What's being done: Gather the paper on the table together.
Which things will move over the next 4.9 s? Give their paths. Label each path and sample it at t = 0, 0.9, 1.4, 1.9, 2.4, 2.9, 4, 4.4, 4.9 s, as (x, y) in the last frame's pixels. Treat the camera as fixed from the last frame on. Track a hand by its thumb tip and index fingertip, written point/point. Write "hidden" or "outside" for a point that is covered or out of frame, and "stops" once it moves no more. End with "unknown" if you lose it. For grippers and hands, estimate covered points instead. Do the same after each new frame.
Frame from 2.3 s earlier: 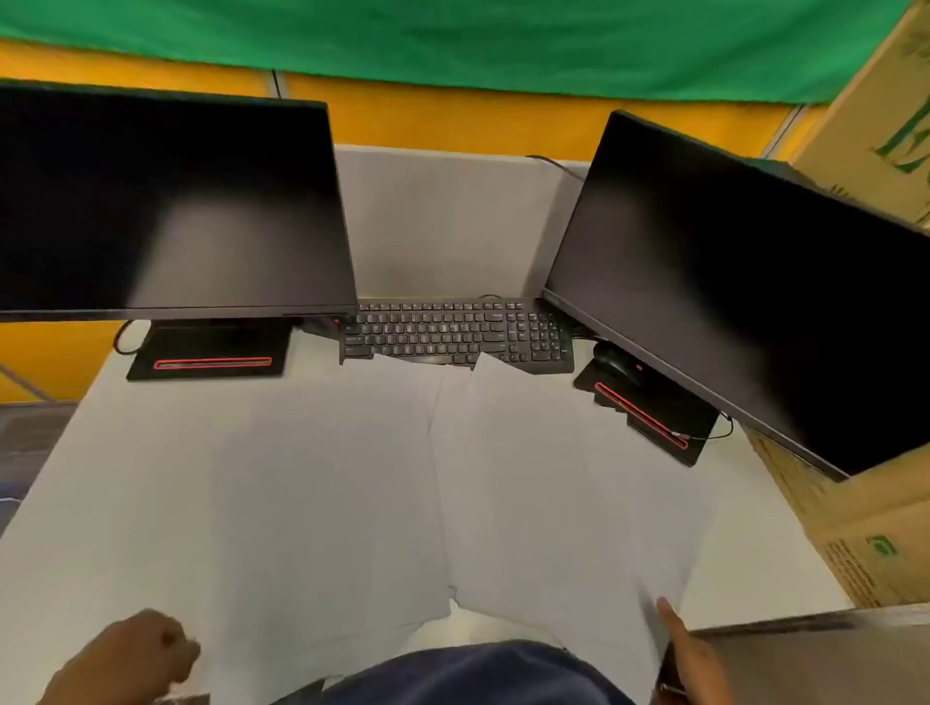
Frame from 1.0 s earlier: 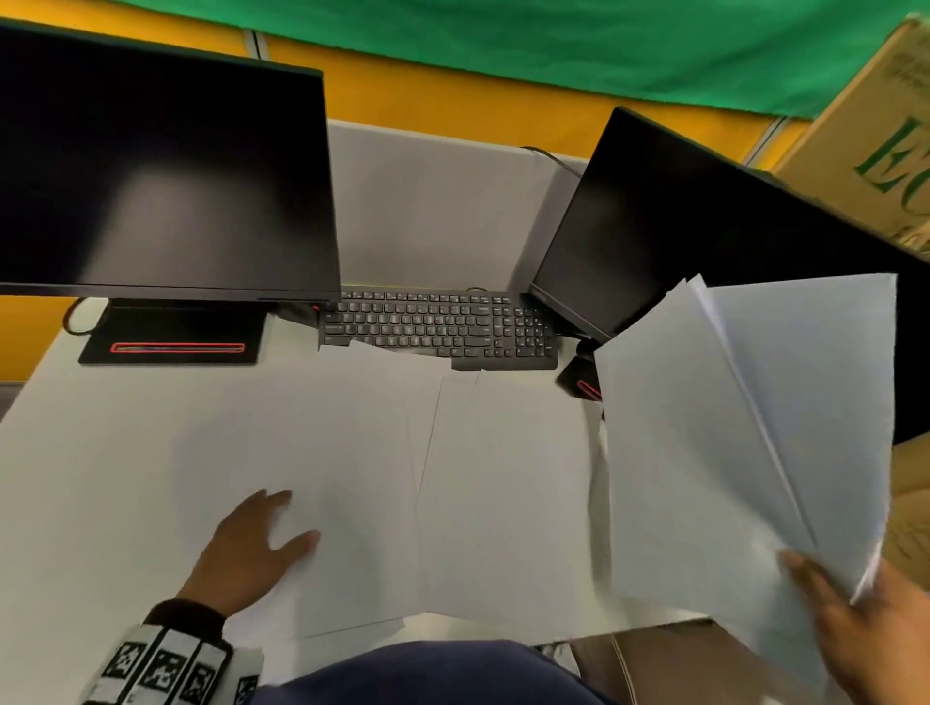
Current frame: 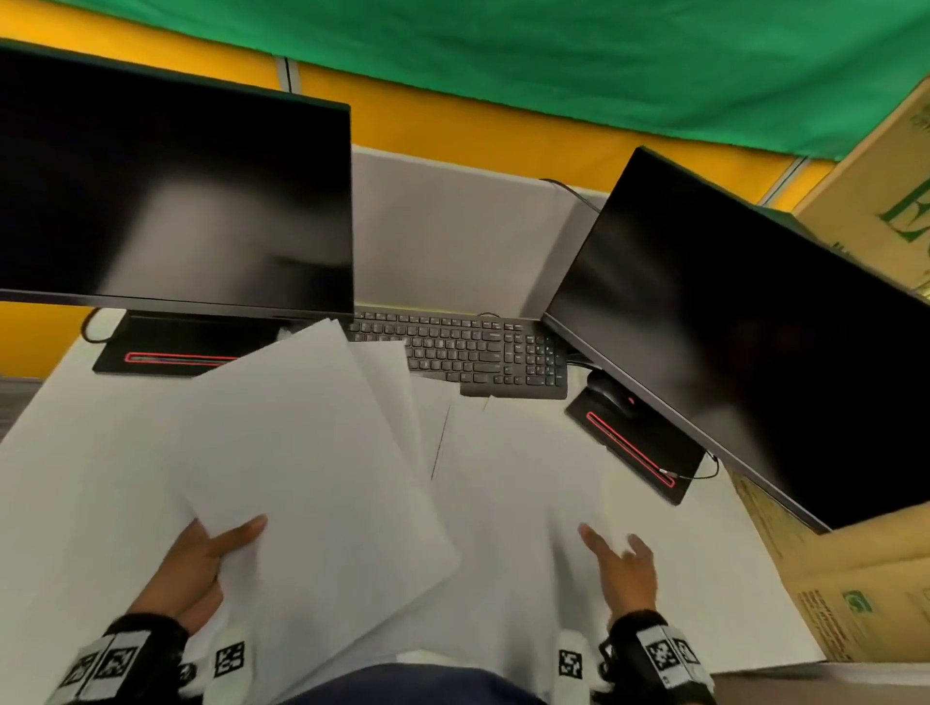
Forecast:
stack of white paper sheets: (400, 509) (429, 485) (355, 492) (376, 492) (446, 519) (460, 512) (424, 394) (481, 534) (515, 522)
left hand: (265, 523)/(266, 498) (242, 525)/(244, 529) (205, 470)/(274, 486) (312, 525)/(315, 487) (254, 499)/(192, 513) (306, 529)/(226, 520) (312, 457)/(313, 430) (414, 554)/(380, 522) (386, 514)/(382, 533)
right hand: (573, 531)/(618, 534) (618, 439)/(616, 427) (422, 500)/(416, 494) (429, 513)/(445, 487) (566, 557)/(562, 531) (578, 576)/(586, 582) (521, 563)/(516, 553) (556, 557)/(528, 558) (557, 585)/(565, 555)

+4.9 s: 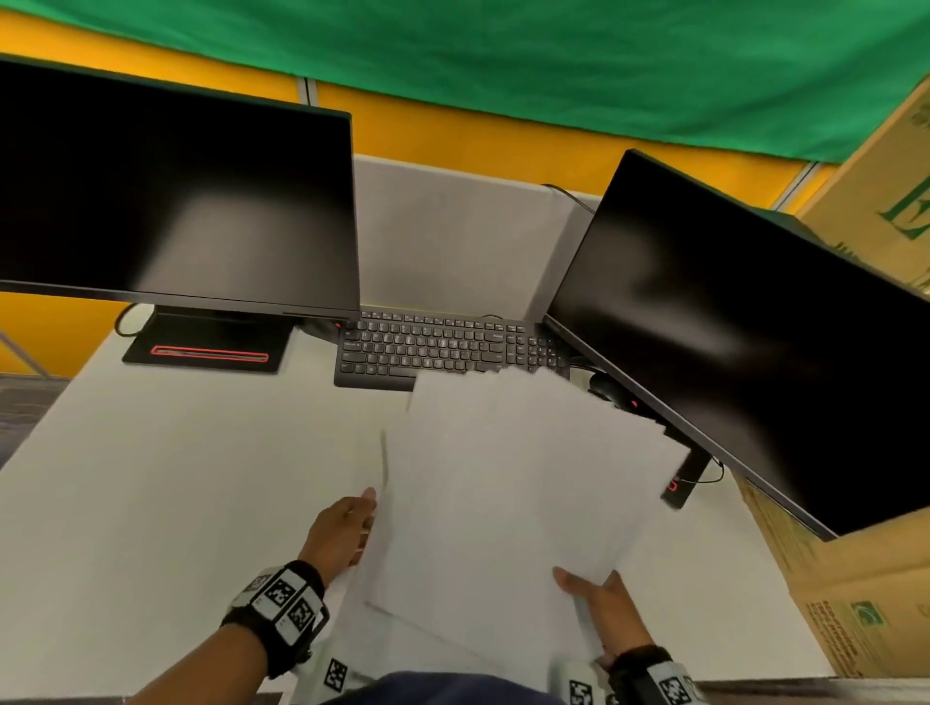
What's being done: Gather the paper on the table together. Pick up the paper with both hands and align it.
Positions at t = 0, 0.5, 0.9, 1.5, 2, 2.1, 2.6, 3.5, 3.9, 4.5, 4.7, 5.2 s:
stack of white paper sheets: (509, 516) (579, 522) (530, 532) (473, 541) (418, 489) (432, 502) (462, 546) (480, 359) (491, 350) (493, 291) (470, 374) (456, 380)
left hand: (382, 501)/(378, 520) (491, 507)/(478, 527) (402, 516)/(373, 466) (264, 525)/(215, 544) (263, 409)/(290, 382) (339, 452)/(358, 433) (411, 511)/(348, 483) (370, 417)/(388, 372) (399, 403)/(402, 362) (377, 321)/(363, 284) (390, 407)/(366, 363) (391, 409)/(373, 373)
right hand: (541, 573)/(556, 549) (637, 594)/(649, 566) (579, 595)/(588, 571) (543, 603)/(556, 584) (515, 591)/(524, 580) (514, 591)/(519, 579) (505, 561)/(515, 550) (557, 455)/(561, 407) (562, 447)/(564, 408) (537, 393)/(554, 368) (493, 450)/(521, 419) (498, 447)/(526, 416)

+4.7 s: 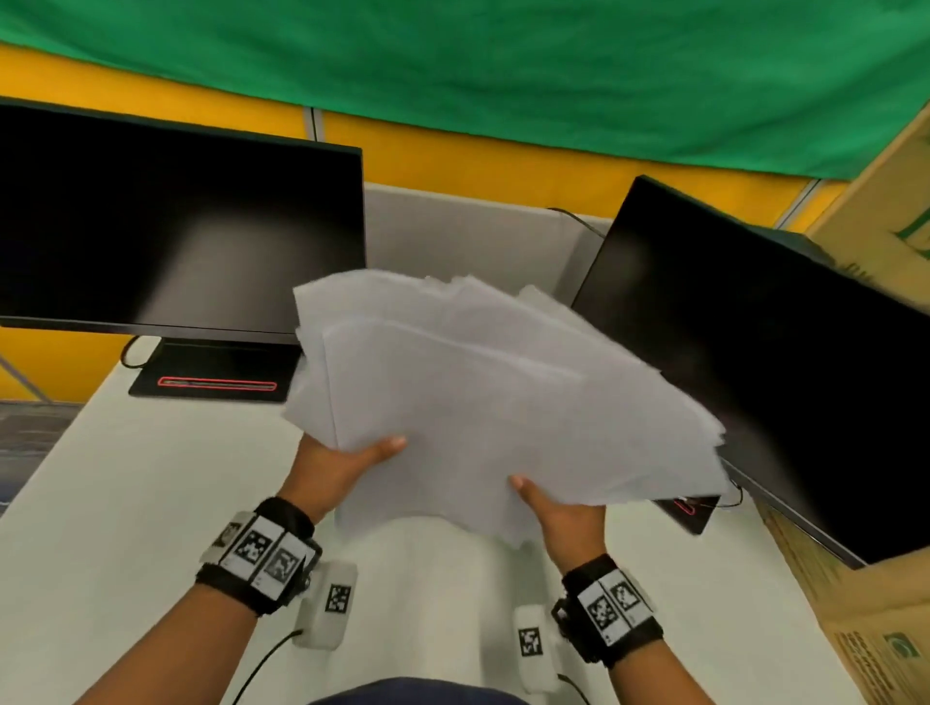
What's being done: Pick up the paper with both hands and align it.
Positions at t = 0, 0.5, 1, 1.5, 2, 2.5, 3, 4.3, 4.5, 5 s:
stack of white paper sheets: (487, 407) (473, 416) (464, 465) (456, 463) (461, 461) (463, 452) (463, 413) (458, 441) stops
left hand: (406, 444)/(380, 399) (408, 448)/(389, 412) (379, 483)/(388, 383) (312, 428)/(386, 437) (324, 390)/(395, 391) (348, 429)/(382, 418) (396, 416)/(375, 374) (370, 418)/(380, 378) (380, 413)/(388, 373) (380, 475)/(397, 454)
right hand: (511, 485)/(539, 452) (517, 483)/(546, 450) (532, 496)/(558, 445) (495, 517)/(524, 469) (513, 483)/(551, 433) (509, 491)/(537, 456) (529, 464)/(558, 421) (528, 459)/(564, 405) (531, 458)/(564, 409) (506, 495)/(521, 459)

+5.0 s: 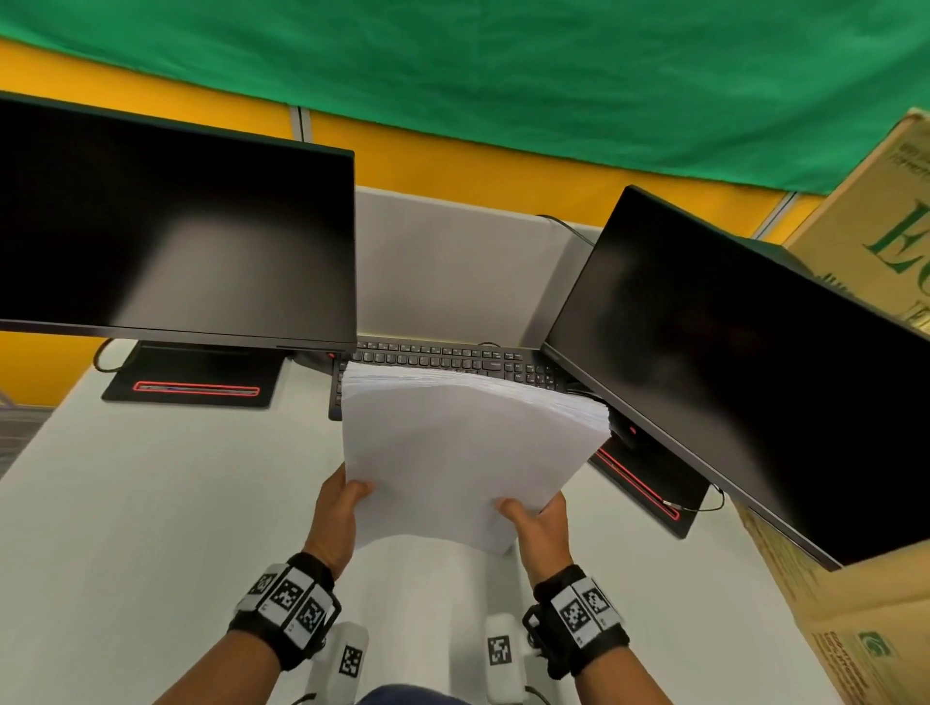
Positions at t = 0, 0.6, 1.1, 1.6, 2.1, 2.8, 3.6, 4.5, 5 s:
stack of white paper sheets: (453, 454) (454, 466) (448, 451) (452, 447) (458, 456) (459, 459) (459, 457) (455, 465) (458, 479)
left hand: (370, 484)/(387, 462) (365, 514)/(374, 485) (386, 511)/(376, 463) (370, 388)/(377, 355) (368, 357)/(381, 401) (366, 363)/(378, 396) (340, 368)/(385, 378) (373, 470)/(380, 439) (365, 475)/(394, 452)
right hand: (497, 503)/(511, 466) (505, 508)/(507, 486) (584, 416)/(564, 407) (583, 420)/(566, 399) (578, 412)/(563, 396) (582, 397)/(548, 408) (621, 410)/(565, 409) (606, 406)/(583, 383) (536, 492)/(516, 476)

